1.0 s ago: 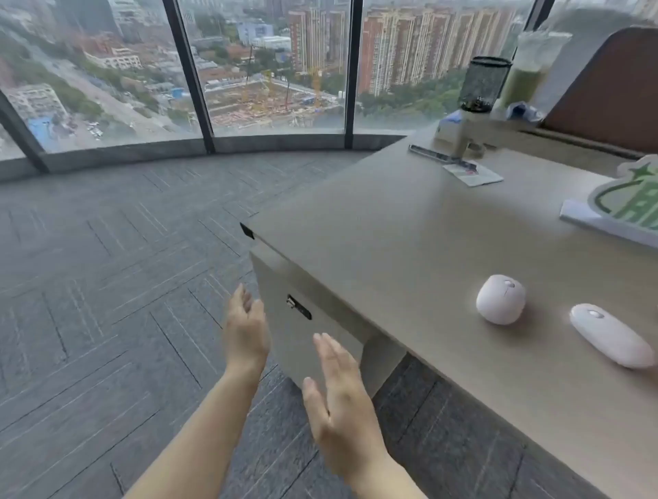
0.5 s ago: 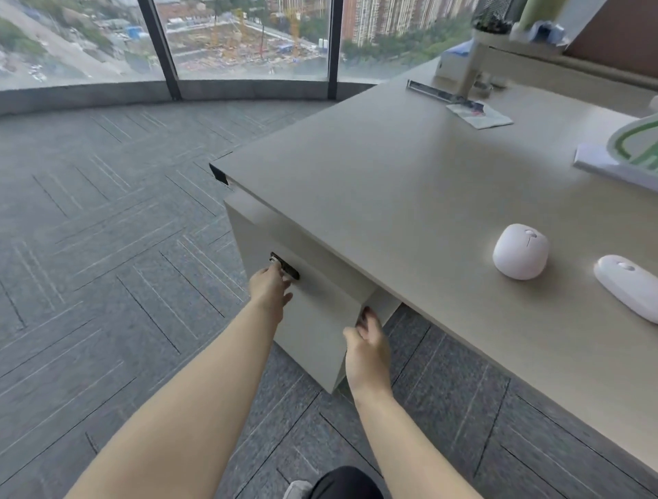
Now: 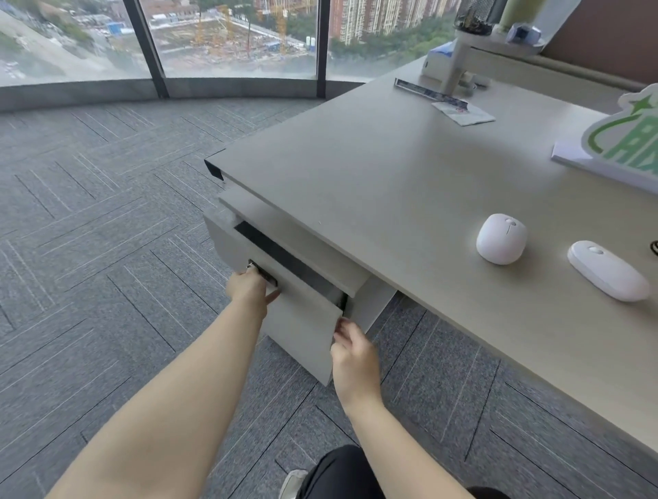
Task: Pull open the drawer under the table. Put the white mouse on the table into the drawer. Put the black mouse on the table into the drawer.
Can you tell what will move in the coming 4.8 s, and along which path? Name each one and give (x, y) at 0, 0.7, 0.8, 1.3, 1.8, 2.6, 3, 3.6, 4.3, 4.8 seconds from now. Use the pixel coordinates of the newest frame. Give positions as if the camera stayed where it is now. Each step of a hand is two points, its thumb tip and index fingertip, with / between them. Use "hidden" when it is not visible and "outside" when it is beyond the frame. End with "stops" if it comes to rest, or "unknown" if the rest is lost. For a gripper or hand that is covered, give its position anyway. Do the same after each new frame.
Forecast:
beige cabinet drawer: (276, 270) (213, 349) (206, 355) (214, 344) stops
rounded white mouse: (501, 239) (501, 239) (501, 239) (501, 239) (509, 235) (212, 261) (222, 299) hidden hidden hidden
flat white mouse: (609, 271) (609, 271) (609, 271) (609, 271) (589, 258) (294, 275) (264, 302) (274, 321) stops
left hand: (258, 274)/(263, 272) (107, 392)/(121, 384) (93, 406)/(110, 398) (180, 305)/(185, 278) (530, 252)/(499, 204) (224, 271)/(197, 250) (231, 302)/(214, 288) (245, 251)/(247, 241) outside outside
right hand: (337, 348)/(331, 321) outside outside (405, 358)/(386, 335) (582, 269)/(600, 235) (287, 290)/(290, 263) (268, 310)/(270, 286) (292, 281)/(286, 268) outside outside

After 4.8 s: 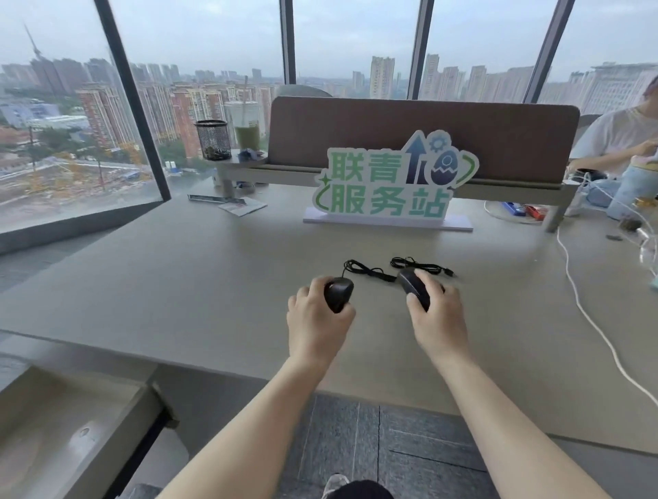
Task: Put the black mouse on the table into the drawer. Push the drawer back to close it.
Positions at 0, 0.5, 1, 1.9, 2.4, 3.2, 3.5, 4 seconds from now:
beige cabinet drawer: (67, 437) (67, 437) (67, 437) (67, 437) outside (63, 408) (87, 390) (86, 379)
black wired mouse: (337, 294) outside outside outside outside outside hidden hidden
slim black wired mouse: (414, 288) (99, 300) outside outside outside hidden hidden hidden
left hand: (346, 305)/(333, 281) outside outside outside outside (18, 444)/(49, 426) (57, 408)/(90, 392) (61, 401)/(94, 394)
right hand: (412, 295)/(417, 270) (110, 309)/(111, 262) outside outside outside (102, 450)/(155, 405) (136, 407)/(172, 382) (155, 406)/(181, 388)

